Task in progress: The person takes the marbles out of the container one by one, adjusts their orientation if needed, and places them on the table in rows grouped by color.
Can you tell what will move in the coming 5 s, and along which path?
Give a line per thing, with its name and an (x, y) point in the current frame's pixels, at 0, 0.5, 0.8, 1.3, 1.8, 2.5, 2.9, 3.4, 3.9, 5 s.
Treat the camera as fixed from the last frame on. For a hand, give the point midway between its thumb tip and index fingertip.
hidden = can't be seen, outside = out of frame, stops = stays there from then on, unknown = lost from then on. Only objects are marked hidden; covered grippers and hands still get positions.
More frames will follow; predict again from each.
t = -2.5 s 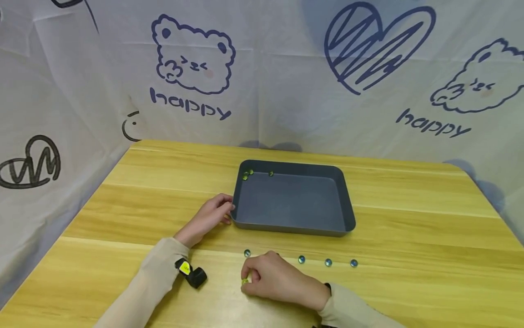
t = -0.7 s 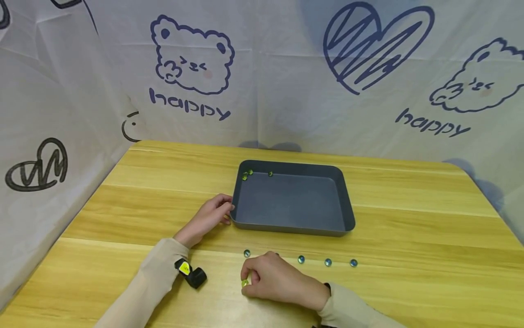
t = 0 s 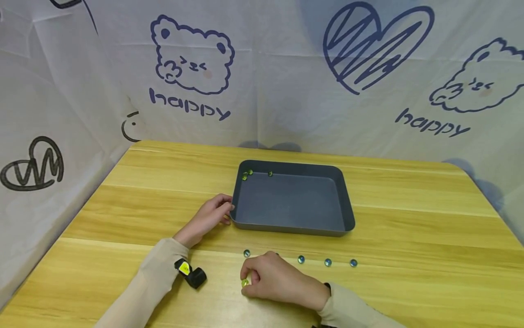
right hand: (242, 281) (242, 279) (242, 279) (242, 279) (255, 249) (283, 172) (277, 168) (270, 172) (267, 174) (271, 170)

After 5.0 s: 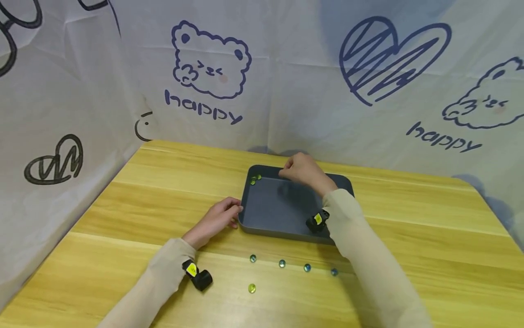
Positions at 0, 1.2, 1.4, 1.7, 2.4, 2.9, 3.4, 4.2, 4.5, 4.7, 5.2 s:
yellow glass marble: (281, 174) (286, 196) (286, 207) (285, 217) (289, 260) (289, 271) (281, 287) (280, 293) stops
right hand: (281, 175) (283, 198) (283, 208) (281, 219) (285, 258) (284, 268) (276, 284) (276, 290) stops

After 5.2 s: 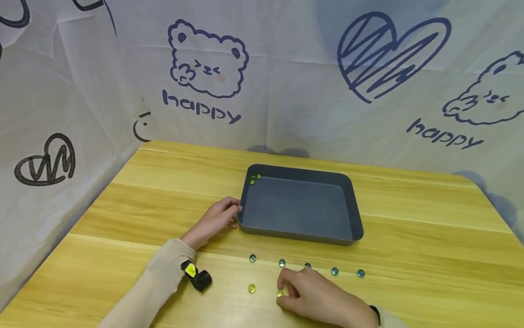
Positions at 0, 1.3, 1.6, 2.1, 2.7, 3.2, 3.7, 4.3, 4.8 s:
yellow glass marble: (259, 176) (259, 176) (259, 176) (259, 176) (259, 176) (259, 176) (258, 176) (257, 176) (273, 163)
right hand: (273, 291) (285, 273) (292, 261) (298, 209) (282, 174) (265, 176) (259, 177) (259, 176) (270, 166)

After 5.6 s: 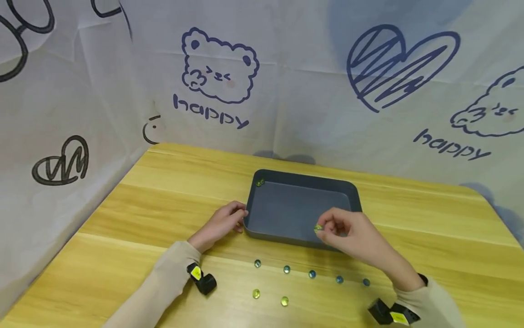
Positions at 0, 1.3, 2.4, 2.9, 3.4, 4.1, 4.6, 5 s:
yellow glass marble: (318, 228) (322, 294) (316, 310) stops
right hand: (312, 228) (319, 290) (312, 306) stops

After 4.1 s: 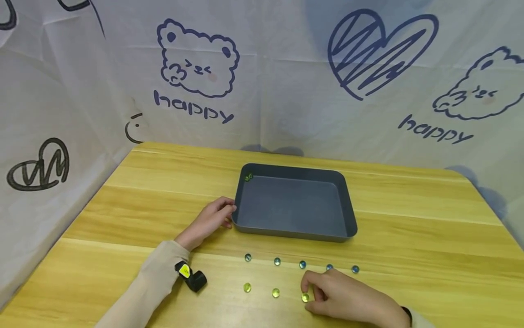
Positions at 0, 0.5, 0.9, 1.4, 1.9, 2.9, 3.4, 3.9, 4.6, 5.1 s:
right hand: (300, 295) (301, 294) (301, 293) (305, 295) (311, 296) (312, 296) (313, 296) (314, 294) (295, 208) (279, 169)

